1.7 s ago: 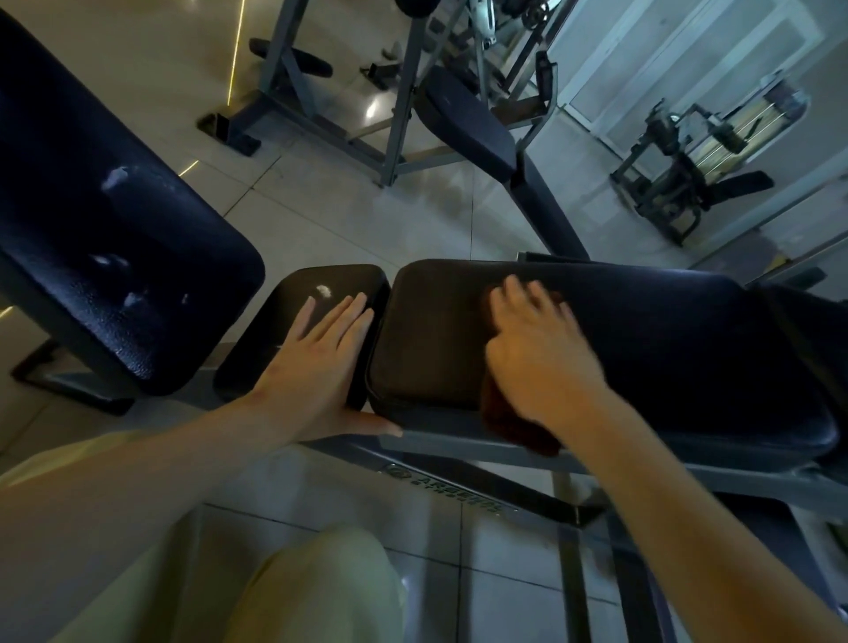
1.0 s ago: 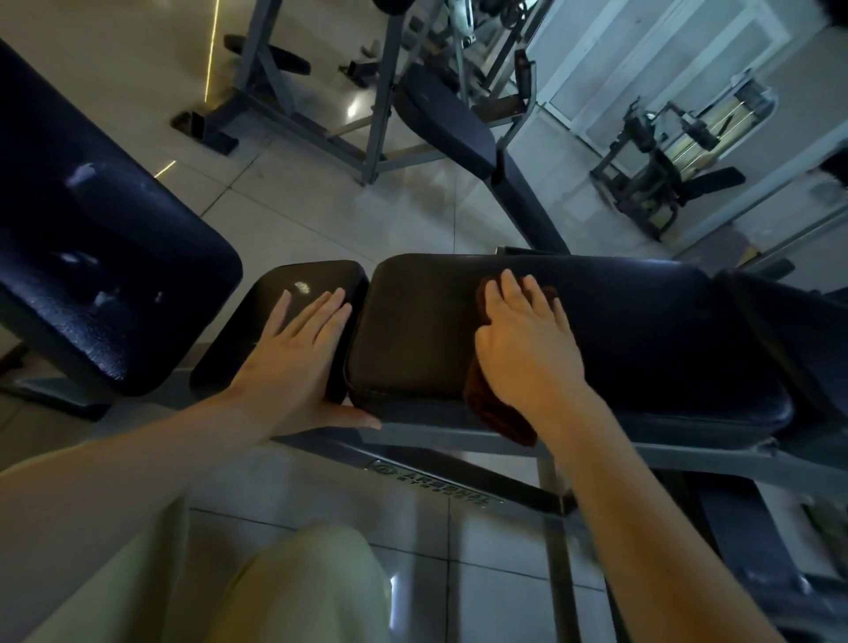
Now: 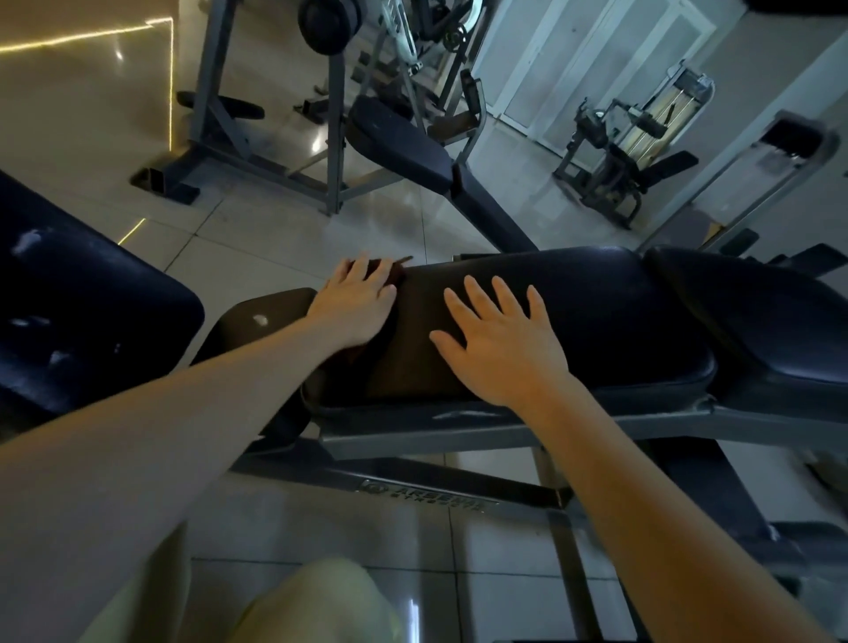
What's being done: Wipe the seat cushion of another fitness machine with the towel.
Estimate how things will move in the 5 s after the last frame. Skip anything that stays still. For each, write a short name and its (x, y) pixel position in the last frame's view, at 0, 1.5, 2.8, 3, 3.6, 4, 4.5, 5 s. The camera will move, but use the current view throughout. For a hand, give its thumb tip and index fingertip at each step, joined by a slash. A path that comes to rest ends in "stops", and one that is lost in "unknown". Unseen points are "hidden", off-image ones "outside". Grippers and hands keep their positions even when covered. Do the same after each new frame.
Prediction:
dark red towel: (368, 308) (470, 305) (522, 370) (533, 320) (515, 363) (610, 297) (597, 295) (585, 275)
left hand: (391, 284)/(387, 258) (515, 288)/(535, 252) (576, 346)/(610, 298) (587, 286)/(605, 245) (568, 338)/(588, 285) (641, 300)/(646, 261) (557, 287)/(571, 274) (531, 289)/(527, 254)
right hand: (433, 328)/(447, 283) (602, 334)/(575, 280) (619, 313)/(594, 266) (607, 310)/(611, 262) (621, 312)/(612, 288) (658, 300)/(652, 239) (580, 257)/(606, 241) (567, 247)/(587, 230)

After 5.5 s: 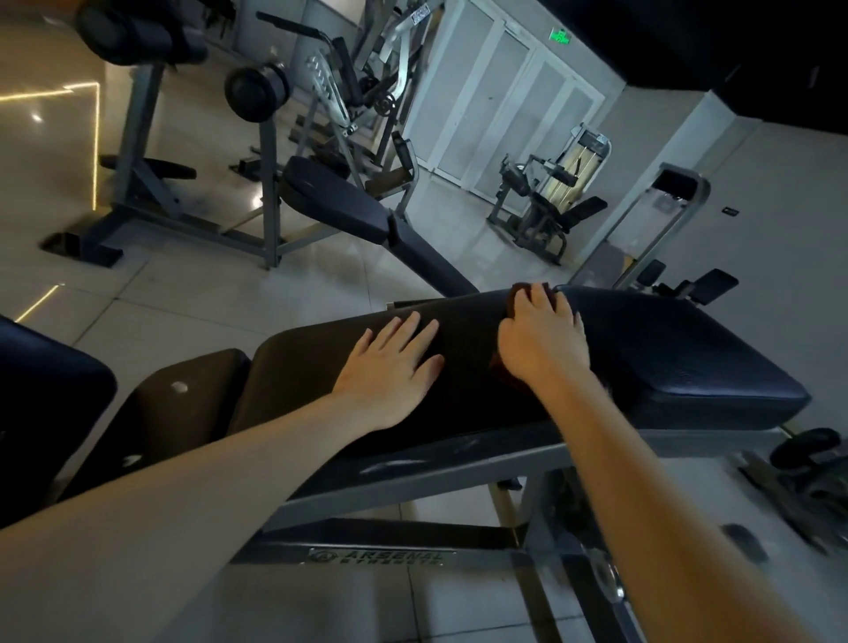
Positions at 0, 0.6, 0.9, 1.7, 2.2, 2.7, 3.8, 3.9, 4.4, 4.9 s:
dark red towel: (527, 331) (522, 329) (451, 334) (374, 338) (486, 325) (277, 371) (451, 363) (448, 365) (378, 382) (546, 403)
left hand: (439, 352)/(437, 314) (405, 374)/(400, 329) (359, 359)/(332, 328) (320, 391)/(303, 346) (293, 406)/(295, 355) (274, 427)/(266, 367) (280, 412)/(283, 365) (304, 405)/(316, 356) (344, 396)/(354, 345) (511, 406)/(546, 358)
right hand: (508, 316)/(523, 281) (505, 315)/(501, 285) (420, 327)/(447, 284) (338, 335)/(364, 293) (467, 313)/(470, 289) (251, 374)/(246, 334) (431, 355)/(433, 316) (407, 359)/(431, 314) (335, 381)/(356, 323) (524, 411)/(570, 358)

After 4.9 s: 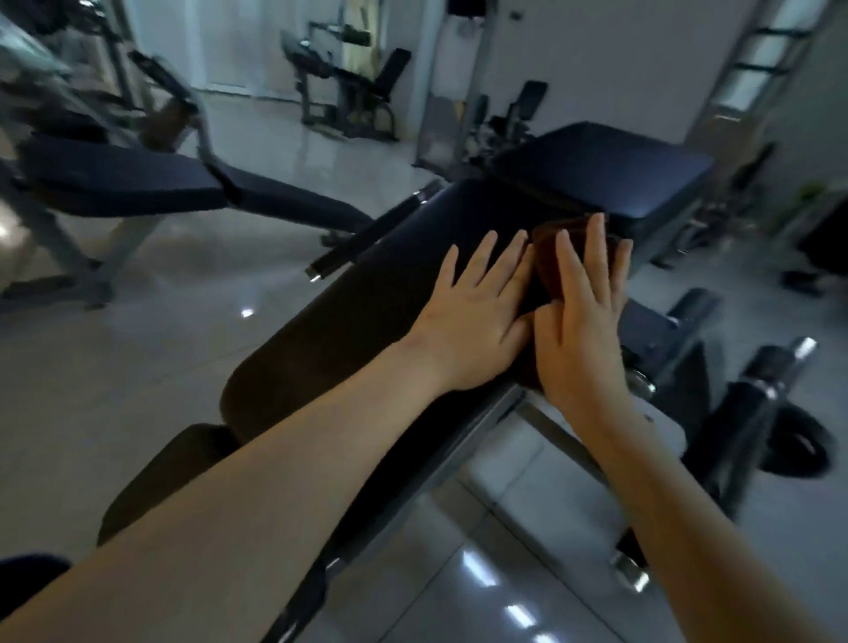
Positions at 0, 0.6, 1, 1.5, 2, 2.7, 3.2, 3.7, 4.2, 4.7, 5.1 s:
dark red towel: (563, 285) (519, 380) (558, 323) (478, 413) (571, 280) (565, 292) (495, 405) (556, 322) (580, 292) (575, 304) (514, 356)
left hand: (535, 306)/(534, 243) (525, 304)/(547, 251) (516, 303)/(544, 253) (511, 312)/(539, 265) (497, 322)/(528, 276) (481, 344)/(508, 293) (480, 340)/(494, 288) (476, 342)/(495, 290) stops
right hand: (548, 304)/(561, 230) (518, 364)/(580, 312) (561, 285)/(625, 263) (452, 409)/(532, 378) (593, 256)/(641, 237) (591, 263)/(640, 250) (471, 393)/(557, 361) (566, 312)/(622, 290) (617, 264)/(650, 249) (596, 283)/(628, 263) (518, 347)/(571, 314)

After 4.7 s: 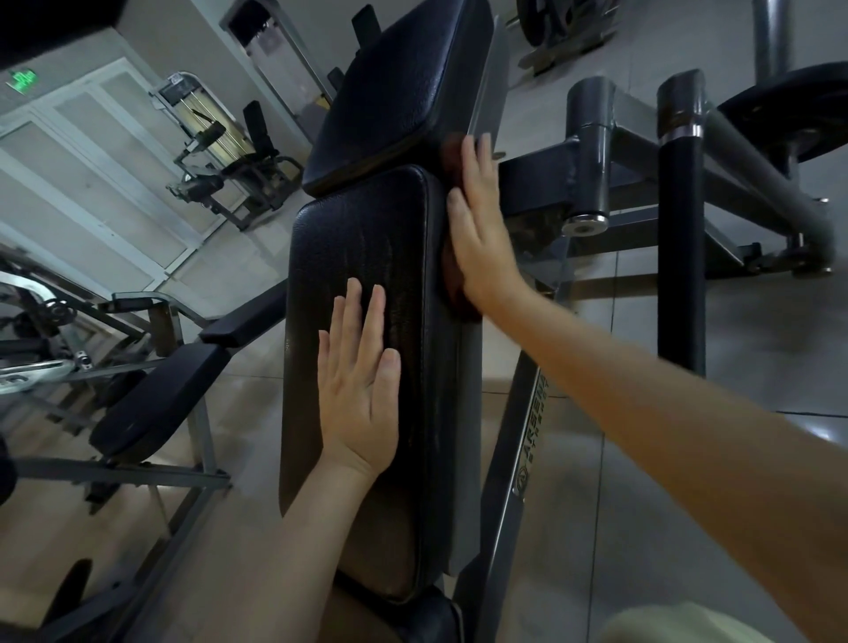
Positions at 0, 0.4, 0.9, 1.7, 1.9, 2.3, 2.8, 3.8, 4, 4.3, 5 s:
dark red towel: (457, 225) (423, 330) (434, 324) (426, 436) (433, 366) (433, 456) (452, 331) (431, 418) (427, 385) (356, 166) (381, 305)
left hand: (382, 349)/(370, 288) (383, 348)/(367, 290) (382, 348)/(368, 290) (386, 355)/(364, 301) (386, 378)/(363, 322) (385, 382)/(360, 325) (384, 383)/(358, 326) (381, 381)/(353, 328) (381, 381)/(354, 327) (382, 382)/(345, 328) (352, 423)/(301, 403)
right hand: (451, 198)/(469, 148) (420, 320)/(437, 254) (427, 318)/(454, 252) (410, 446)/(434, 373) (431, 347)/(456, 282) (408, 476)/(436, 402) (442, 313)/(478, 257) (407, 441)/(430, 358) (407, 407)/(435, 316) (340, 160)/(318, 50) (353, 325)/(301, 306)

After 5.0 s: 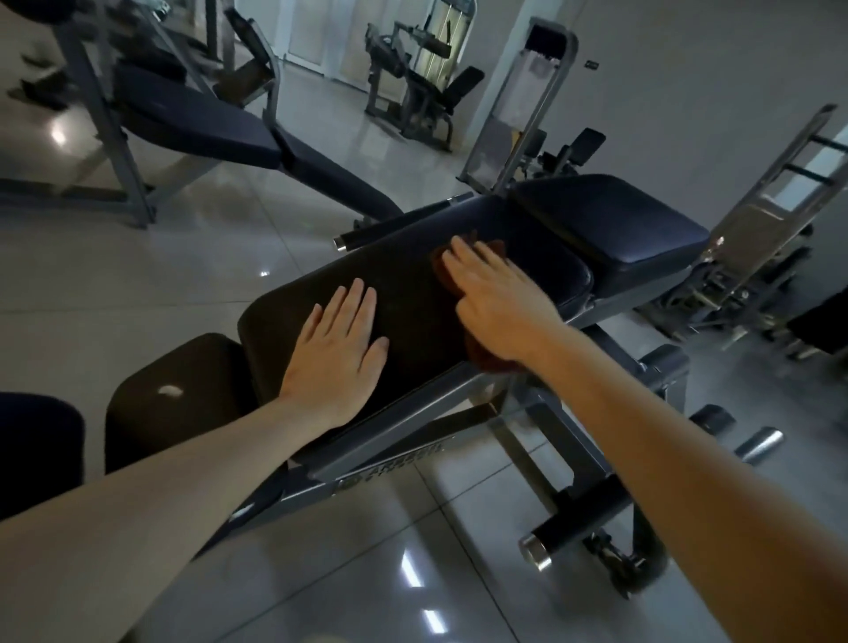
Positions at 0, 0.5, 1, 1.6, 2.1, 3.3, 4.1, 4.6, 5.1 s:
dark red towel: (482, 302) (382, 308) (462, 274) (427, 296) (272, 388) (398, 305) (424, 332) (557, 299) (493, 359)
left hand: (383, 329)/(369, 280) (351, 345)/(318, 300) (336, 385)/(301, 330) (325, 462)/(268, 345) (274, 484)/(184, 374) (387, 417)/(341, 316) (368, 445)/(351, 320) (463, 345)/(483, 305) (446, 338)/(474, 305)
right hand: (458, 290)/(445, 241) (347, 304)/(341, 254) (437, 255)/(466, 211) (400, 276)/(397, 231) (236, 380)/(220, 329) (370, 292)/(383, 236) (398, 311)/(414, 254) (585, 290)/(640, 262) (507, 329)/(569, 317)

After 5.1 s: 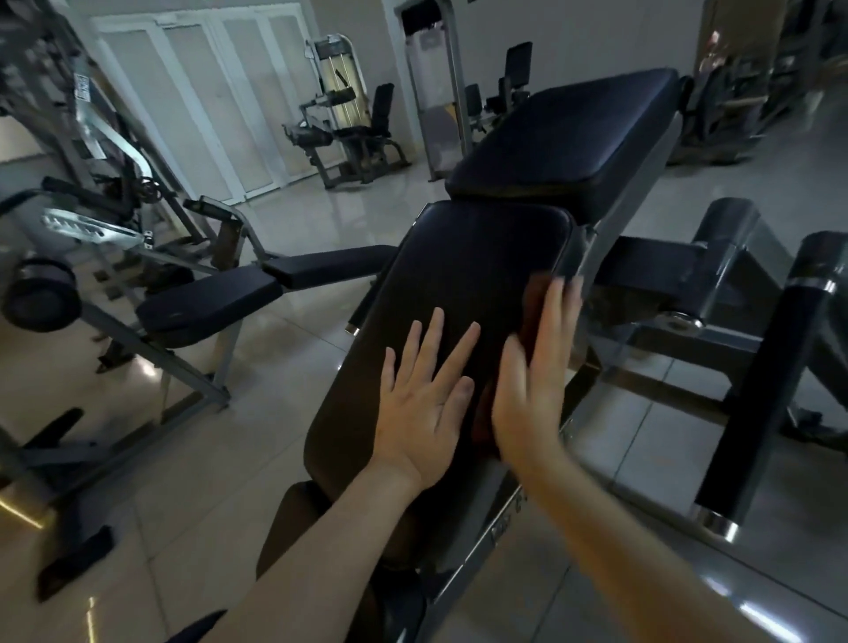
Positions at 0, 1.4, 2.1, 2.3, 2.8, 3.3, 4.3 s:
dark red towel: (525, 361) (391, 409) (374, 454) (364, 406) (325, 550) (312, 539) (345, 642)
left hand: (465, 374)/(473, 322) (371, 469)/(341, 418) (353, 535)/(306, 486) (350, 576)/(283, 526) outside/(253, 631) outside/(277, 627) outside
right hand: (517, 323)/(569, 270) (365, 425)/(327, 389) (345, 468)/(305, 443) (332, 414)/(300, 387) (287, 538)/(251, 496) (265, 573)/(240, 531) outside/(260, 626)

